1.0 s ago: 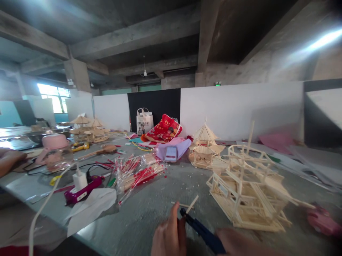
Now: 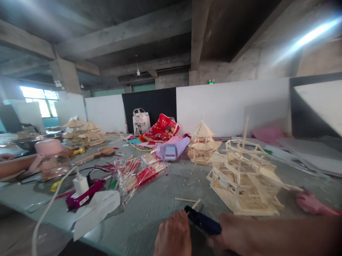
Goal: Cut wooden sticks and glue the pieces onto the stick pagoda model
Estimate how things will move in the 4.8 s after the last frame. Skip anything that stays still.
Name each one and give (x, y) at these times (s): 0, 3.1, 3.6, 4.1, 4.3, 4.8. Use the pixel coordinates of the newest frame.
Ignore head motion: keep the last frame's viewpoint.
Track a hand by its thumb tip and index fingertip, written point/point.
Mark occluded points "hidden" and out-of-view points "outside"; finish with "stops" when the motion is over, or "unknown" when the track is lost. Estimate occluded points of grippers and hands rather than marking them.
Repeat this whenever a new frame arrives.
dark blue cutter: (202, 220) (194, 217) (179, 201) (183, 206) stops
short wooden stick: (195, 206) (165, 232) (178, 206) (254, 218) (267, 214) (263, 189)
left hand: (180, 225)/(184, 223) (171, 217)/(169, 221) (176, 197)/(171, 194) (253, 207)/(250, 218) (264, 202)/(263, 216) (265, 189)/(260, 200)
right hand: (214, 241)/(226, 251) (204, 238)/(205, 223) (179, 216)/(183, 197) (257, 223)/(257, 238) (280, 220)/(276, 238) (279, 210)/(278, 199)

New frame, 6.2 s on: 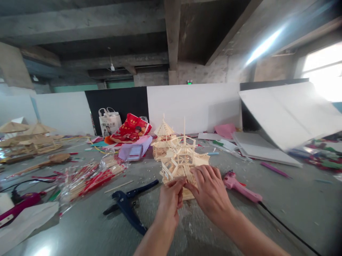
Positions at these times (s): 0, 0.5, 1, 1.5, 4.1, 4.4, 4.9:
short wooden stick: (188, 174) (187, 173) (187, 173) (186, 174) (207, 204) stops
left hand: (186, 177)/(184, 186) (187, 178)/(186, 184) (186, 177)/(184, 187) (187, 178)/(185, 185) (198, 212)/(202, 217) stops
right hand: (188, 178)/(190, 175) (189, 181)/(190, 176) (188, 181)/(191, 174) (192, 186)/(193, 178) unknown

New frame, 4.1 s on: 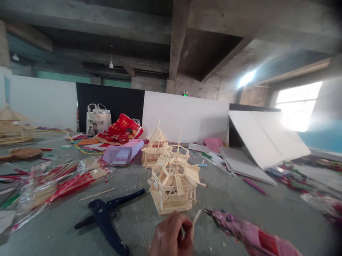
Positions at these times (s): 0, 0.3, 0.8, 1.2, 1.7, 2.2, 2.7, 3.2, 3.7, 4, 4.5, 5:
pink hot glue gun: hidden hidden hidden (230, 192) (226, 197) stops
short wooden stick: (196, 218) (196, 218) (196, 217) (187, 208) (181, 202) (175, 189) (174, 184) (174, 185) (89, 215) (97, 212) (173, 187) (176, 183)
left hand: (186, 227)/(189, 233) (185, 227)/(190, 233) (188, 227)/(191, 232) (187, 219)/(186, 226) (180, 212)/(180, 218) (176, 194)/(172, 203) (176, 192)/(171, 201) (176, 193)/(171, 202) (88, 229)/(88, 237) (92, 224)/(93, 237) (174, 194)/(169, 203) (176, 192)/(170, 201)

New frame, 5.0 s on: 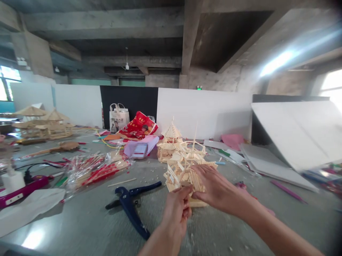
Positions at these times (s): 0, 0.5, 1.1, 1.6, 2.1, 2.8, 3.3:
left hand: (193, 187)/(186, 195) (193, 184)/(186, 193) (194, 183)/(189, 191) stops
right hand: (198, 194)/(191, 171) (197, 191)/(190, 171) (197, 190)/(189, 170) (196, 188)/(189, 169) stops

